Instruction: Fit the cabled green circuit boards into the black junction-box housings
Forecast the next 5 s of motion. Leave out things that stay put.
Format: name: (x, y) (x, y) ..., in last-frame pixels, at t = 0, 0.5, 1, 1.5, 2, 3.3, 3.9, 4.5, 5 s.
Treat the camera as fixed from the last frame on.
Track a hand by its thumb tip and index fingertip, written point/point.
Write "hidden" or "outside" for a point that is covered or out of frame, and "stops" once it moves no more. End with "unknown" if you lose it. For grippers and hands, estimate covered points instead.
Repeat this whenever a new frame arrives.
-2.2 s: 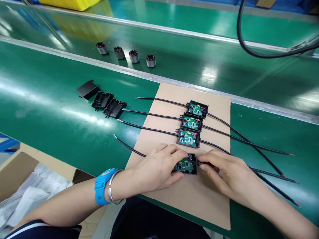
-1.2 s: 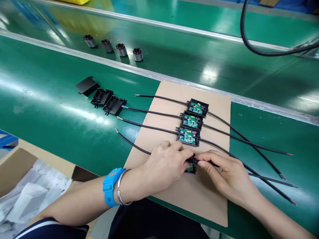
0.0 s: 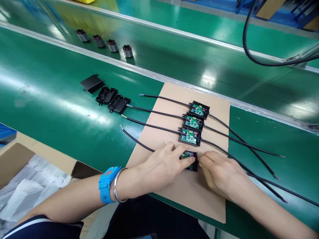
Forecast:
black junction box with cabled circuit board: (188, 161) (188, 160) (188, 161) (189, 161) (190, 161) (186, 160) (184, 161) (194, 123) (193, 124)
left hand: (181, 164)/(194, 157) (180, 166)/(191, 157) (186, 163)/(191, 153) (188, 177)/(191, 168) (179, 169)/(188, 161) (173, 163)/(178, 155) (171, 161)/(170, 163) (170, 126)/(172, 114) (161, 113)/(160, 109)
right hand: (207, 163)/(201, 165) (206, 165)/(197, 160) (204, 167)/(199, 158) (209, 166)/(199, 159) (206, 169)/(202, 161) (193, 171)/(187, 162) (175, 172)/(176, 169) (216, 136)/(213, 132) (227, 137)/(223, 122)

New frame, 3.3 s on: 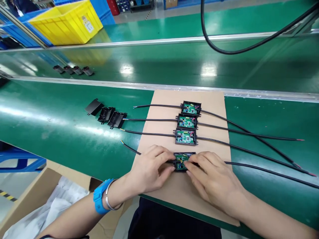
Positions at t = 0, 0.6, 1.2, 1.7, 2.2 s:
black junction box with cabled circuit board: (184, 162) (183, 163) (186, 123) (187, 124) (194, 66)
bunch of cabled junction boxes: (187, 122) (187, 122) (187, 124) (188, 125) (195, 67)
left hand: (171, 167)/(175, 158) (170, 165)/(170, 167) (163, 131)/(163, 120) (155, 120)/(154, 116) (170, 67)/(168, 60)
right hand: (192, 172)/(185, 164) (175, 175)/(176, 173) (211, 132)/(208, 128) (227, 130)/(218, 116) (215, 50)/(222, 58)

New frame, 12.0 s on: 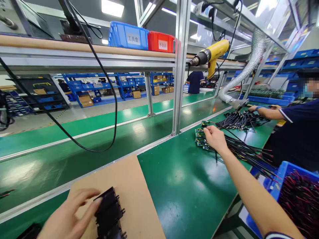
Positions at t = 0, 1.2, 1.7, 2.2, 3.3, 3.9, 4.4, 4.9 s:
batch of empty black housings: (109, 214) outside stops
panel of cabled green circuit boards: (203, 138) (120, 216) (109, 230) outside outside outside outside outside
single cabled green circuit board: hidden hidden hidden hidden (109, 211) (108, 210) (111, 204) (122, 222)
left hand: (99, 202)/(99, 195) outside/(127, 166) (116, 169)/(123, 165) (115, 206)/(116, 184) outside/(111, 226) outside/(111, 221) outside/(112, 235) outside
right hand: (203, 128)/(205, 130) (151, 172)/(161, 170) (101, 198)/(64, 182) (129, 228)/(105, 203) (110, 205)/(115, 196) (101, 232)/(112, 225) (101, 221)/(107, 220) (118, 237)/(115, 238)

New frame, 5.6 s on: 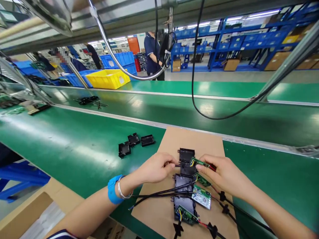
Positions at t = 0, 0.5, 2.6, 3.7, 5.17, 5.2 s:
single cabled green circuit board: (200, 163) (193, 157) (182, 154) (193, 156) (195, 161) (195, 159)
left hand: (177, 167)/(179, 168) (179, 155)/(178, 155) (186, 165)/(188, 162) (193, 159)/(194, 153) (192, 158)/(196, 156) (193, 159)/(197, 155)
right hand: (198, 165)/(201, 170) (191, 153)/(184, 146) (169, 152)/(171, 151) (209, 161)/(210, 158) (206, 161)/(205, 164) (206, 161)/(205, 164)

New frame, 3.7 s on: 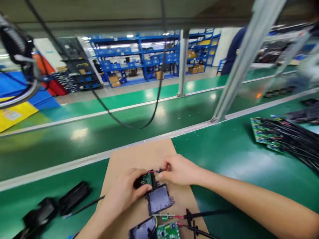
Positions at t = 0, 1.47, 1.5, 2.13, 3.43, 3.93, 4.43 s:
single cabled green circuit board: (147, 180) (153, 182) (153, 180) (146, 182) hidden hidden (146, 184)
left hand: (149, 184)/(149, 173) (149, 182)/(153, 175) (150, 182)/(153, 174) (143, 194)/(142, 188) unknown
right hand: (163, 176)/(164, 171) (163, 175)/(164, 178) (164, 175)/(164, 178) (151, 181)/(152, 178) unknown

